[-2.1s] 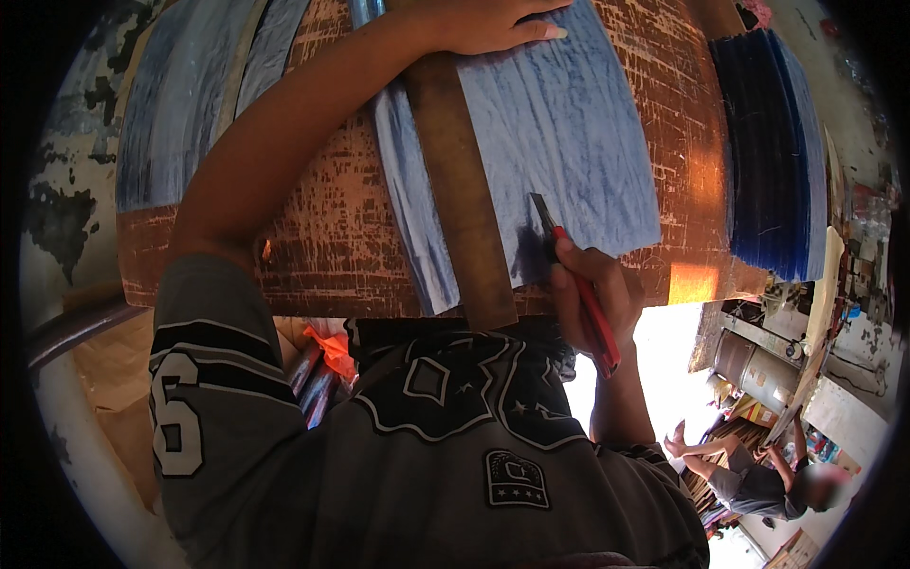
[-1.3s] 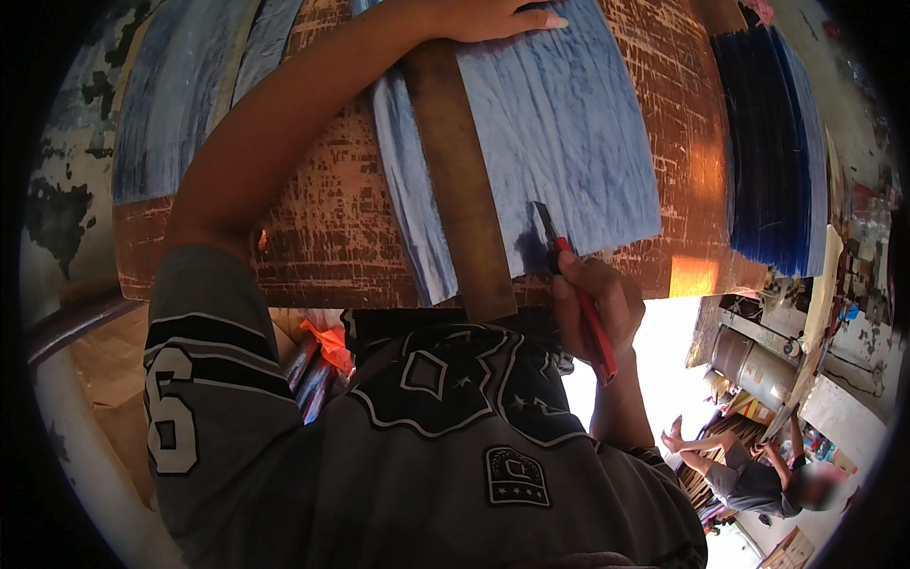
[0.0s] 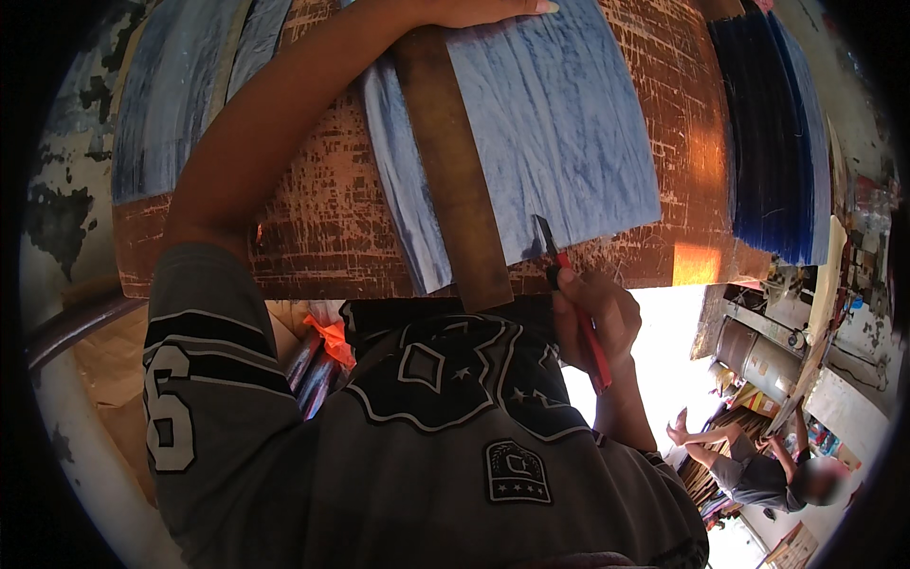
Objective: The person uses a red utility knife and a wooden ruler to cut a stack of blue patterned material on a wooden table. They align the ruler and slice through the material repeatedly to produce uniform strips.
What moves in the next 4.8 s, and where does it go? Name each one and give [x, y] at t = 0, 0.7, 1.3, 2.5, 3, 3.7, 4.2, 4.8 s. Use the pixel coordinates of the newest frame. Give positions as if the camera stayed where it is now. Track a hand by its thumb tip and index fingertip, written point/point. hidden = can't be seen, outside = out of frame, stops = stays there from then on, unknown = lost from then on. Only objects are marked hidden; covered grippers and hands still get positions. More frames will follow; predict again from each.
red utility knife: [573, 293] [574, 307] [573, 317] [591, 311] [580, 245] [576, 256] [571, 261] [573, 280]
right hand: [558, 290]/[564, 275] [563, 303]/[566, 291] [561, 315]/[567, 305] [578, 312]/[586, 300] [555, 234]/[567, 217] [554, 244]/[565, 226] [549, 249]/[556, 237] [557, 274]/[562, 259]

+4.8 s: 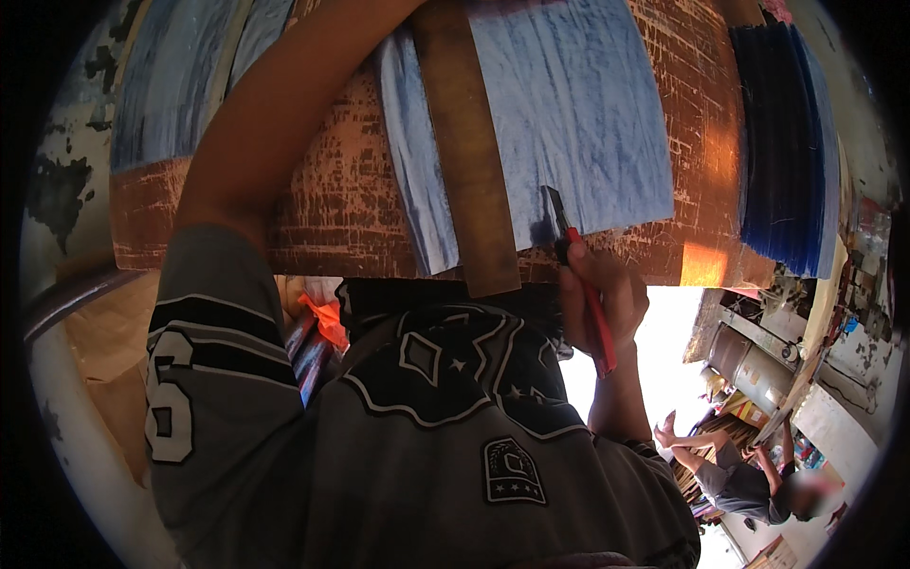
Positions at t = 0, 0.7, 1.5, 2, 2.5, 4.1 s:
red utility knife: [583, 270] [582, 292] [579, 319] [584, 254] [586, 247] [576, 312]
left hand: outside outside outside outside outside [549, 20]/outside
right hand: [565, 263]/[574, 248] [567, 291]/[574, 279] [567, 317]/[576, 306] [560, 239]/[575, 226] [561, 234]/[573, 219] [562, 304]/[572, 310]

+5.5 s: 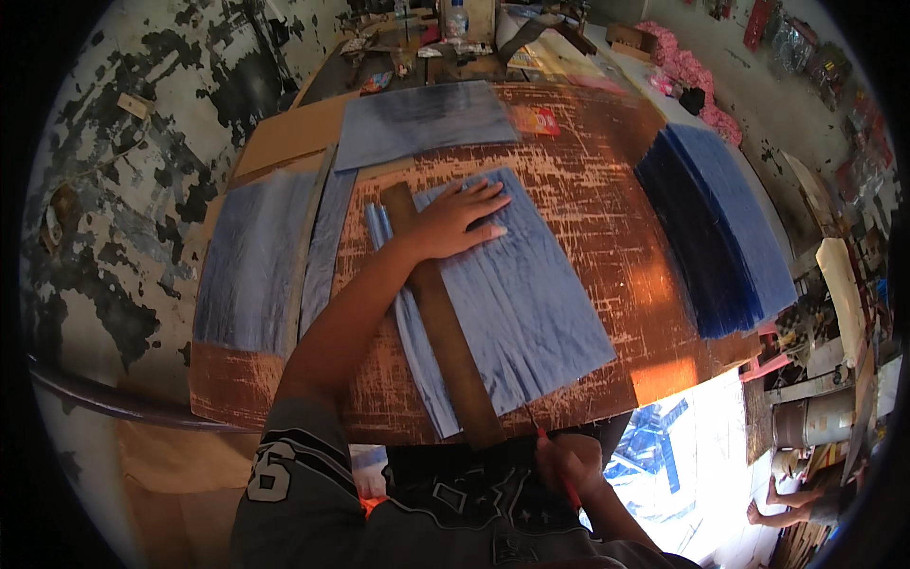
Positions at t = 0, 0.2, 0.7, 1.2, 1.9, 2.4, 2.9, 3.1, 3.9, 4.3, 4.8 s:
red utility knife: [552, 455] [555, 453] [555, 453] [561, 447] [552, 452] [549, 457] [552, 459] [555, 461] [660, 365] [672, 351] [673, 381]
right hand: [535, 450]/[539, 449] [537, 447]/[540, 447] [537, 445]/[539, 437] [547, 444]/[550, 433] [534, 452]/[537, 439] [534, 452]/[537, 437] [536, 457]/[538, 441] [535, 462]/[538, 445] [673, 387]/[661, 347] [710, 352]/[684, 341] [698, 387]/[693, 361]

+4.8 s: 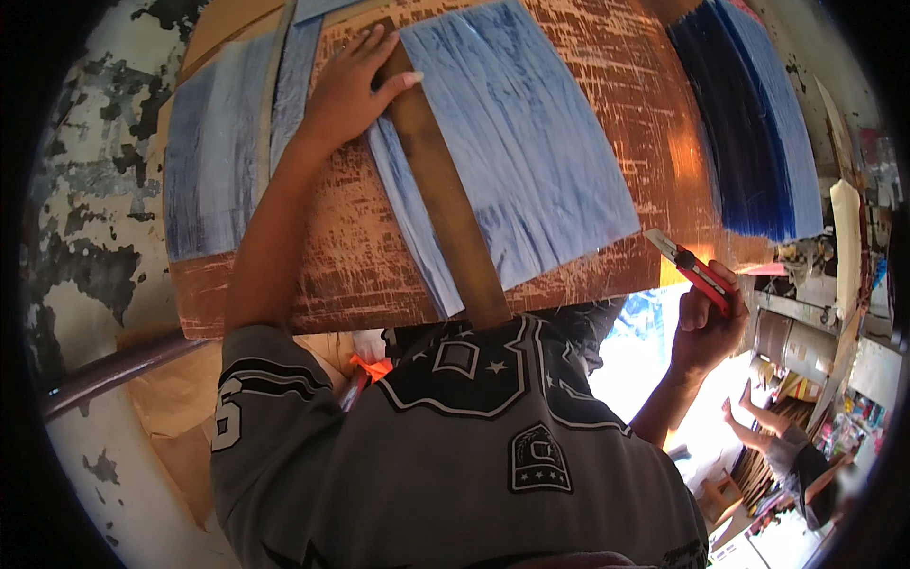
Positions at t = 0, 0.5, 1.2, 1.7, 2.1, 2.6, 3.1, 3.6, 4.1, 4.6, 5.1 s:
red utility knife: [692, 272] [714, 247] [653, 260] [600, 307] [571, 314] [595, 295] [594, 294] [592, 297] [590, 293] stops
wooden ruler: [439, 179] [439, 179] [439, 179] [439, 179] [430, 173] [450, 158] [456, 155] [458, 160] [464, 172] stops
left hand: [412, 81]/[394, 31] [402, 69]/[395, 31] [394, 67]/[392, 33] [394, 65]/[393, 33] [398, 66]/[394, 29] [398, 73]/[391, 39] [407, 82]/[402, 39] [406, 80]/[405, 39] [397, 74]/[402, 37] stops
right hand: [718, 288]/[715, 255] [737, 291]/[723, 240] [626, 290]/[619, 276] [560, 339]/[552, 327] [535, 343]/[514, 322] [563, 331]/[545, 306] [562, 329]/[544, 306] [557, 333]/[545, 310] [559, 333]/[544, 310] [558, 329]/[542, 306] [557, 326]/[541, 306]

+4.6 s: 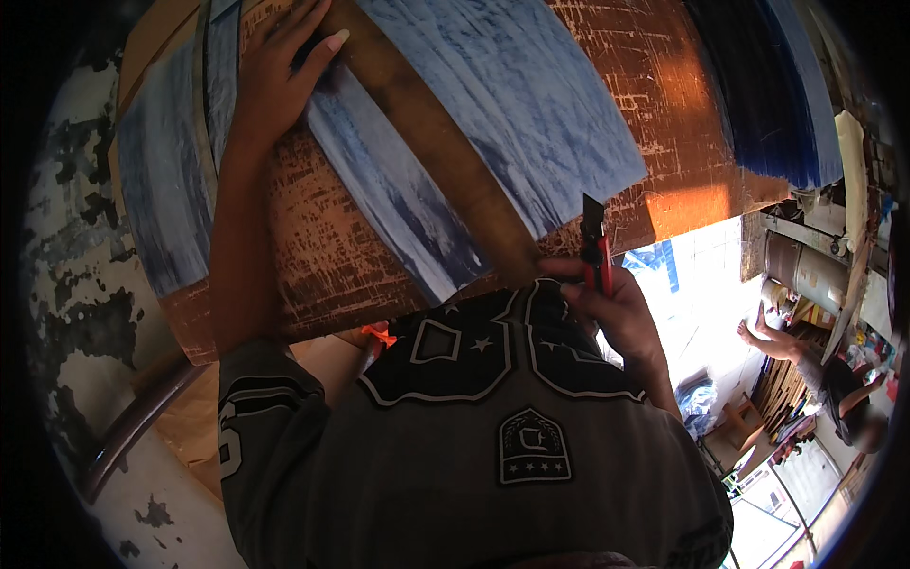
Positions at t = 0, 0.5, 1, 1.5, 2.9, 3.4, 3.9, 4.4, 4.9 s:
red utility knife: [596, 249] [593, 247] [621, 240] [573, 223] stops
wooden ruler: [429, 135] [428, 133] [435, 135] [430, 129] [426, 120] [432, 125] [428, 130] [428, 128] [420, 115]
right hand: [566, 295]/[546, 268] [564, 290]/[544, 268] [579, 270]/[570, 247] [547, 259]/[557, 252] [545, 252]/[554, 253] [544, 255]/[553, 245] [540, 258]/[547, 249] [541, 255]/[550, 245] [547, 252]/[555, 248]

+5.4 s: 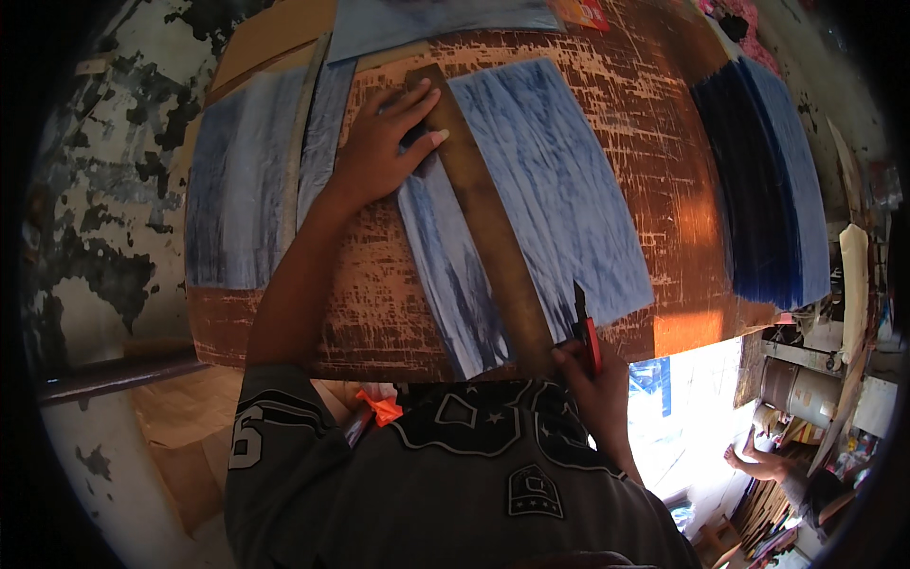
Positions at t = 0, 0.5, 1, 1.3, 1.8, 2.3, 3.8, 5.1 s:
red utility knife: [586, 329] [585, 331] [569, 319] [568, 319] [574, 321] [634, 343] [710, 278] [706, 278]
left hand: [436, 138]/[435, 94] [438, 139]/[434, 95] [436, 141]/[432, 95] [435, 140]/[430, 95] [436, 138]/[429, 91] [434, 174]/[431, 114] [562, 534]/[607, 497] [424, 498]/[532, 488]
right hand: [560, 354]/[566, 355] [559, 355]/[566, 354] [550, 351]/[559, 344] [550, 350]/[559, 341] [551, 349]/[560, 339] [611, 355]/[595, 356] [690, 293]/[690, 276] [687, 286]/[680, 291]

